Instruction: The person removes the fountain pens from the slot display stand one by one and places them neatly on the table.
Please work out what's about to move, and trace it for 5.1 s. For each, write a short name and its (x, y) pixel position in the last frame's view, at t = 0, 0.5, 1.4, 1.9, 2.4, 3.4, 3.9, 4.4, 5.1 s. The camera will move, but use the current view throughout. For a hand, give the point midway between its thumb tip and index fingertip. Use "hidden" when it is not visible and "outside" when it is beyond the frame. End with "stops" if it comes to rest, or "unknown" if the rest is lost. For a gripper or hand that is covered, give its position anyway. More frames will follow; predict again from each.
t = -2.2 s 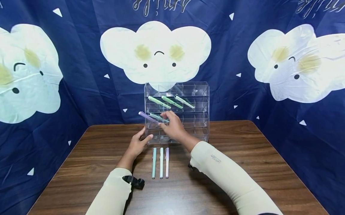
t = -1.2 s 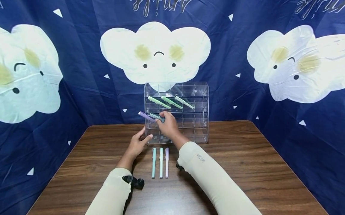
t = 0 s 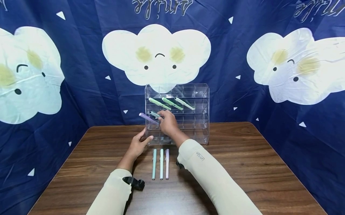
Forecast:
teal fountain pen: (159, 118) (155, 114) (156, 115) (162, 124) (166, 139) (172, 157) (173, 160) stops
right hand: (153, 116) (149, 112) (148, 113) (155, 112) (158, 128) (164, 148) (165, 152) (165, 154) (164, 155)

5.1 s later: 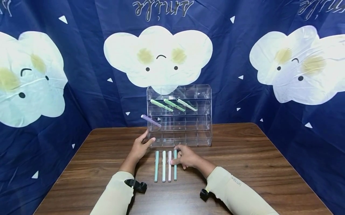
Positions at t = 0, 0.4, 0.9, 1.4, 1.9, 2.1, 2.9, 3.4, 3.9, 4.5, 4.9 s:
right hand: (167, 157) (167, 156) (167, 156) (167, 158) (167, 157) (167, 155) (161, 138) (152, 125) (147, 120) (145, 120) (144, 121)

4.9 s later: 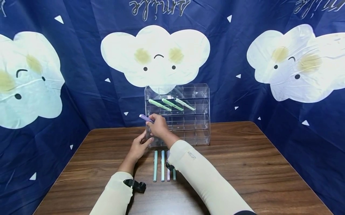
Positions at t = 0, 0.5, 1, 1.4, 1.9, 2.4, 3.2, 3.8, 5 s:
purple fountain pen: (149, 120) (150, 118) (147, 111) (148, 109) (150, 115) (157, 124) (168, 137) (177, 147) (180, 161)
right hand: (142, 121) (143, 118) (139, 112) (137, 108) (141, 115) (147, 123) (159, 124) (167, 136) (172, 152)

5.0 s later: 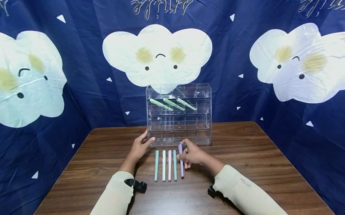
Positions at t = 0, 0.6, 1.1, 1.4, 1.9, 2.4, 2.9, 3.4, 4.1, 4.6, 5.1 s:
right hand: (174, 152) (173, 157) (173, 157) (173, 156) (173, 153) (173, 155) (173, 152) (175, 145) (181, 119) (182, 106) (181, 102)

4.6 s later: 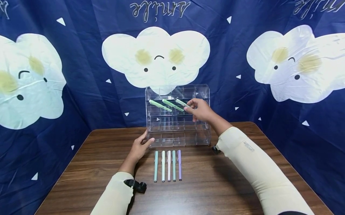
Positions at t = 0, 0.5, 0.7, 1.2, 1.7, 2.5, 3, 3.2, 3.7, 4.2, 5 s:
pale green fountain pen: (185, 105) (185, 105) (185, 105) (185, 105) (185, 104) (184, 97) (183, 94) (183, 97) (186, 110) (186, 127) (186, 156)
right hand: (181, 107) (180, 102) (179, 102) (177, 105) (178, 104) (176, 97) (174, 94) (175, 96) (179, 109) (177, 116) (177, 148)

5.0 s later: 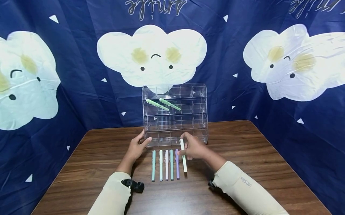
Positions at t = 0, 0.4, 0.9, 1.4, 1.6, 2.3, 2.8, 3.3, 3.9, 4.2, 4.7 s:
pale green fountain pen: (184, 155) (183, 159) (183, 161) stops
right hand: (174, 147) (174, 150) (174, 153) (175, 155) (175, 155) (175, 154) (177, 152) (181, 148) (180, 133) (175, 121) (170, 106)

